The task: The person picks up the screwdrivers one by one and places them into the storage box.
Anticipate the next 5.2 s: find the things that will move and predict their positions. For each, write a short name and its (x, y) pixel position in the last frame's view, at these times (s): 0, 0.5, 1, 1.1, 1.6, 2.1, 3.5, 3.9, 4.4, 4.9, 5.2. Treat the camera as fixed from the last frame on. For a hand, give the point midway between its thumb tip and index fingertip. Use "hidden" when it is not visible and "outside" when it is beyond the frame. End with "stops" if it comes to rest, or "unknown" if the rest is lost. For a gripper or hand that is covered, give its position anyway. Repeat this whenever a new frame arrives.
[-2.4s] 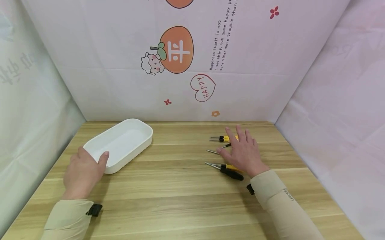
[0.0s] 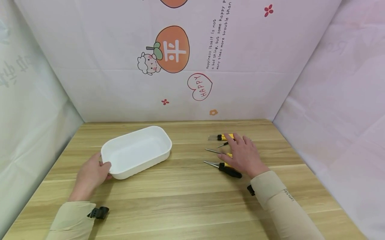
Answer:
white plastic storage box: (137, 152) (141, 154) (146, 156) (147, 157) (151, 160) (157, 162) (173, 167) (175, 168) stops
yellow screwdriver with black collar: (226, 164) (226, 164) (226, 164) (226, 164) (226, 164) (226, 164) (226, 164) (226, 163) (225, 160) (226, 151) (224, 147)
left hand: (110, 159) (113, 159) (117, 159) (118, 159) (123, 159) (127, 161) (144, 161) (146, 162) stops
right hand: (226, 145) (228, 148) (230, 154) (231, 155) (232, 160) (234, 163) (233, 164) (233, 165) (233, 162) (234, 154) (233, 151)

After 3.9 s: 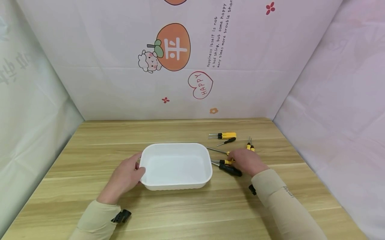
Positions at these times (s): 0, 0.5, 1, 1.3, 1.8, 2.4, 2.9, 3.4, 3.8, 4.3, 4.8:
white plastic storage box: (176, 167) (176, 167) (177, 167) (178, 167) (178, 168) (180, 168) (181, 168) (183, 169) stops
yellow screwdriver with black collar: (226, 162) (226, 158) (227, 149) (225, 146) (218, 144) (207, 143) (199, 145) (193, 150) (189, 152) (185, 155) (183, 158)
left hand: (147, 160) (147, 161) (148, 161) (148, 161) (150, 162) (150, 163) (152, 164) (156, 164) stops
right hand: (234, 163) (234, 161) (234, 153) (233, 149) (226, 147) (216, 146) (208, 149) (202, 152) (198, 155) (193, 157) (191, 159)

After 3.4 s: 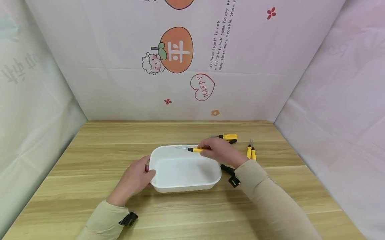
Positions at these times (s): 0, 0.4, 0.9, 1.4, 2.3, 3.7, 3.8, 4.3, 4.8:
yellow screwdriver with black collar: (194, 150) (190, 153) (186, 155) (184, 159) stops
right hand: (203, 153) (199, 155) (195, 157) (192, 160) (193, 162) (194, 159) (195, 159) (193, 158) (194, 153)

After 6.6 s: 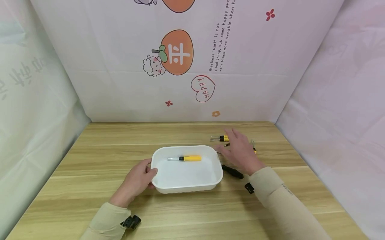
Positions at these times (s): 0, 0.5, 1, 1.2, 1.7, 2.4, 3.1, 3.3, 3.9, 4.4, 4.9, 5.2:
right hand: (224, 137) (231, 136) (239, 135) (244, 135) (254, 138) (259, 148) (259, 153) (260, 153) (260, 158) (259, 161) stops

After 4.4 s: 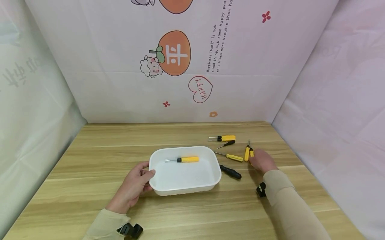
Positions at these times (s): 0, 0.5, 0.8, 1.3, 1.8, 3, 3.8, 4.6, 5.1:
yellow screwdriver with black collar: (251, 153) (252, 153) (253, 153) (255, 149) (251, 145) (237, 140) (225, 140) (216, 142) (209, 144)
right hand: (257, 161) (258, 162) (258, 163) (260, 159) (256, 154) (244, 144) (232, 143) (224, 145) (218, 146)

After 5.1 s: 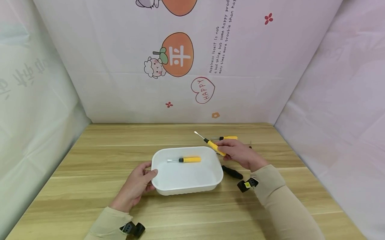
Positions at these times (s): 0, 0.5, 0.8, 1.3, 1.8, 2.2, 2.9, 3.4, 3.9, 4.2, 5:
yellow screwdriver with black collar: (211, 144) (202, 145) (199, 148) (192, 152) (187, 159) (186, 162) stops
right hand: (219, 147) (212, 147) (207, 150) (201, 155) (196, 160) stops

